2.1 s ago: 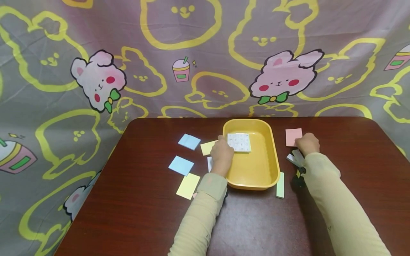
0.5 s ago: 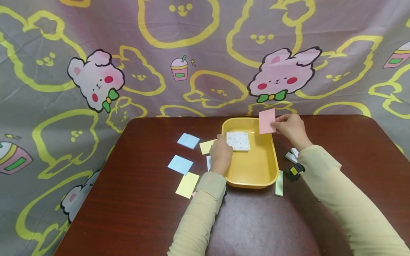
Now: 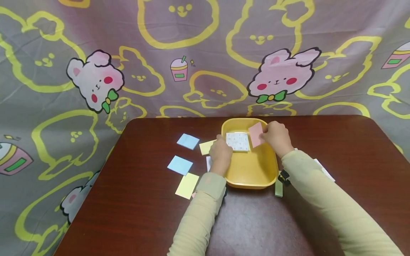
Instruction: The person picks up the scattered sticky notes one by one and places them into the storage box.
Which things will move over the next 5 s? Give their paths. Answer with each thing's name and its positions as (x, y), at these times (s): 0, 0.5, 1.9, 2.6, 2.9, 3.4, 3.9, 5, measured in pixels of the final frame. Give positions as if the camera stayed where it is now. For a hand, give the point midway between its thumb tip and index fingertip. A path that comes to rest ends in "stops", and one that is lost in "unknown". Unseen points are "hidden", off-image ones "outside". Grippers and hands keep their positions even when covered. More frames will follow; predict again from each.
pink sticky note pad: (256, 134) (254, 139) (254, 141) stops
right hand: (263, 138) (262, 139) (258, 146) (256, 148) (257, 150) (254, 145) (261, 140) (271, 143)

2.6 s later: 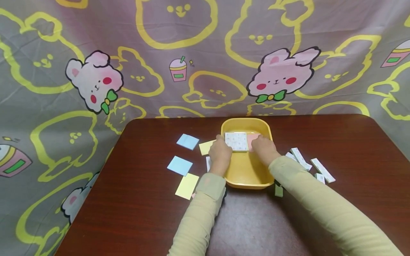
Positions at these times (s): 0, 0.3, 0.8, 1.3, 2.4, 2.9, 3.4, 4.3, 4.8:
left hand: (223, 143) (224, 143) (224, 143) (224, 144) (224, 144) (221, 143) (221, 137) (183, 142) (183, 144)
right hand: (256, 148) (257, 150) (254, 145) (260, 140) (271, 143) (269, 145) stops

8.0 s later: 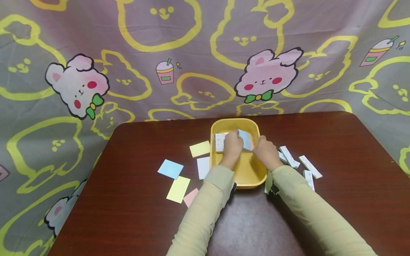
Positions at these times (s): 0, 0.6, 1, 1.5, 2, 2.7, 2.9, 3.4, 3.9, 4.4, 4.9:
left hand: (239, 135) (246, 144) (245, 145) (246, 148) (247, 148) (234, 127) (218, 127) (200, 152) (202, 164) stops

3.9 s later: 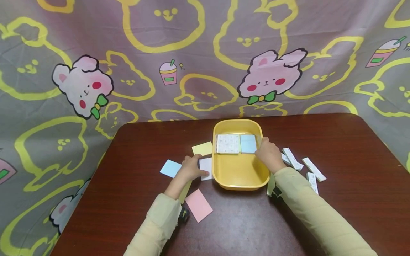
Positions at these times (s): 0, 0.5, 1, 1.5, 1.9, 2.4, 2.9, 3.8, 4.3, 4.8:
plain white sticky note pad: (206, 169) (206, 168) (206, 168) (206, 168) (205, 166) (198, 149) (216, 138) (244, 143) stops
left hand: (205, 165) (204, 167) (204, 168) (204, 167) (199, 163) (190, 146) (207, 134) (235, 138) (236, 136) (240, 141)

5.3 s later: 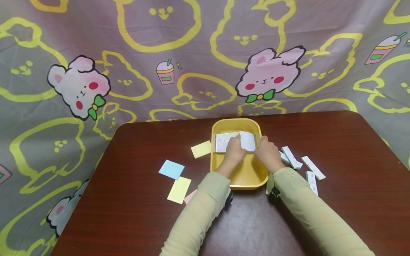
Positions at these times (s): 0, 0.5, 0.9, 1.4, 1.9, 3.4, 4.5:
left hand: (242, 144) (243, 146) (244, 149) (245, 143) (245, 141) (198, 148) (199, 151)

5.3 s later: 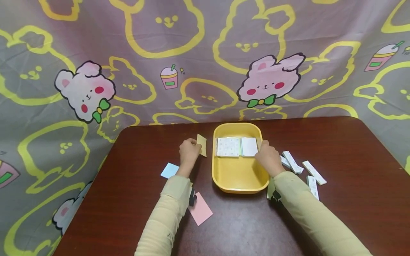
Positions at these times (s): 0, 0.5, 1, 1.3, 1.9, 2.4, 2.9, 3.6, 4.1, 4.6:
yellow sticky note pad: (202, 145) (207, 129) (223, 126) (236, 130) (250, 144) stops
left hand: (198, 144) (202, 129) (217, 125) (231, 132) (244, 145) (246, 149) (244, 152) (242, 151) (246, 155) (242, 145)

